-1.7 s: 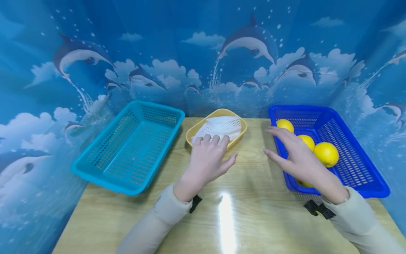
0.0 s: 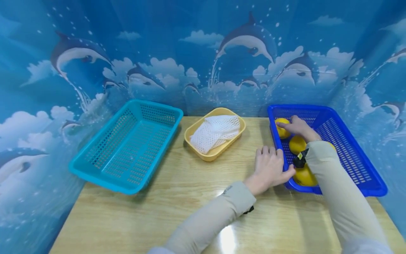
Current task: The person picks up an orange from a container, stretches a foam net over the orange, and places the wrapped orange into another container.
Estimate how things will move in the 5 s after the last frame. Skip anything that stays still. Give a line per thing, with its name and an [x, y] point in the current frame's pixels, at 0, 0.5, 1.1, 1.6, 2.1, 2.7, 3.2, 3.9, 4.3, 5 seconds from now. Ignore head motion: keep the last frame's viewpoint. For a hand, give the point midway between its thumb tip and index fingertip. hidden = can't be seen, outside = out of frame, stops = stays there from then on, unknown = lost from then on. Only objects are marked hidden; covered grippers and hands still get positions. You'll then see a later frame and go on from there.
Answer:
orange: [283, 128] [283, 128] [284, 127] [288, 123] [292, 116] [277, 119] [255, 138] [231, 171] [227, 185] [224, 189]
left hand: [285, 161] [284, 161] [284, 160] [285, 155] [281, 158] [263, 167] [247, 178] [233, 190] [227, 190] [227, 190]
right hand: [286, 121] [284, 124] [285, 123] [290, 118] [297, 109] [281, 113] [259, 135] [236, 168] [229, 182] [225, 185]

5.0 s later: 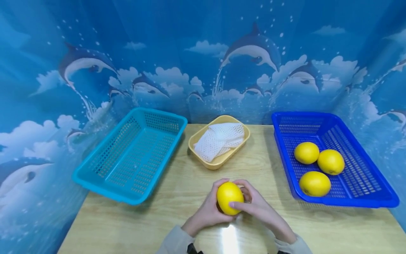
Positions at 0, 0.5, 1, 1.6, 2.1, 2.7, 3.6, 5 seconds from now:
right hand: [230, 194] [233, 190] [229, 198] [226, 201] [227, 201] [235, 194] [229, 144] [230, 132]

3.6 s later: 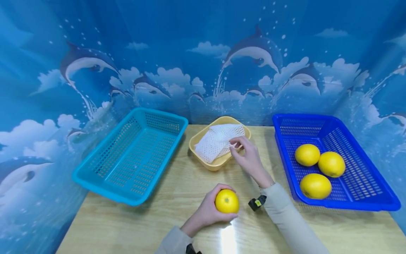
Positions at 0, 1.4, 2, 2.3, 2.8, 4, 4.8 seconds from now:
white foam net: [226, 133] [224, 131] [227, 119] [230, 118] [235, 120] [225, 181] [228, 184]
left hand: [235, 202] [235, 203] [235, 203] [235, 203] [236, 204] [218, 184] [215, 181]
right hand: [230, 146] [231, 133] [237, 123] [240, 118] [246, 122] [239, 186] [239, 194]

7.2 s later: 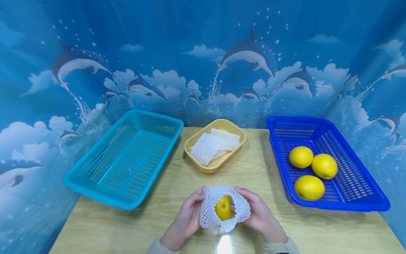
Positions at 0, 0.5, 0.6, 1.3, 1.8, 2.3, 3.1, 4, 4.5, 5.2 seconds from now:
orange: [225, 207] [225, 207] [225, 207] [220, 204] [221, 204] [220, 203] [214, 198] [213, 195] [211, 195] [213, 199]
white foam net: [224, 210] [225, 207] [225, 208] [222, 206] [225, 206] [224, 205] [216, 200] [216, 198] [215, 200] [213, 203]
left hand: [206, 193] [206, 193] [206, 194] [204, 191] [206, 191] [225, 204] [219, 197] [218, 196] [217, 198] [211, 191]
right hand: [233, 191] [231, 191] [230, 192] [228, 195] [227, 195] [228, 193] [221, 194] [224, 191] [226, 189] [223, 195]

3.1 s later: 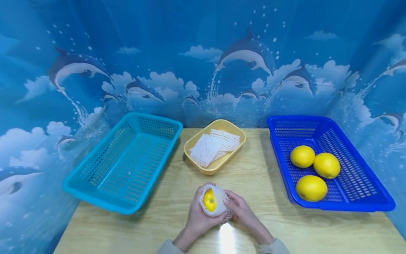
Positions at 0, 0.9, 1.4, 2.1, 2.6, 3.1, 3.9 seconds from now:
left hand: [219, 199] [218, 198] [217, 200] [211, 193] [209, 191] [207, 190] [204, 187]

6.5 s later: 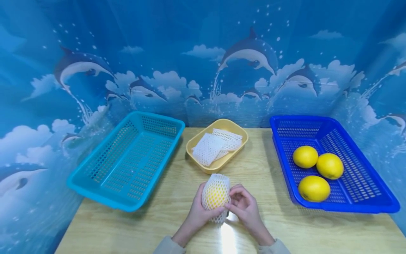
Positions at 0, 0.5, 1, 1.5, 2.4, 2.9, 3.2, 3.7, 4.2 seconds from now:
orange: [216, 196] [215, 196] [212, 195] [194, 196] [134, 169] [122, 143] [126, 135] [137, 133] [142, 136]
white foam net: [216, 197] [216, 197] [213, 197] [195, 197] [136, 170] [124, 144] [127, 135] [138, 134] [143, 136]
left hand: [218, 193] [217, 193] [213, 192] [196, 192] [137, 164] [124, 140] [126, 131] [136, 130] [140, 135]
right hand: [227, 200] [227, 199] [231, 194] [223, 183] [176, 168] [159, 168] stops

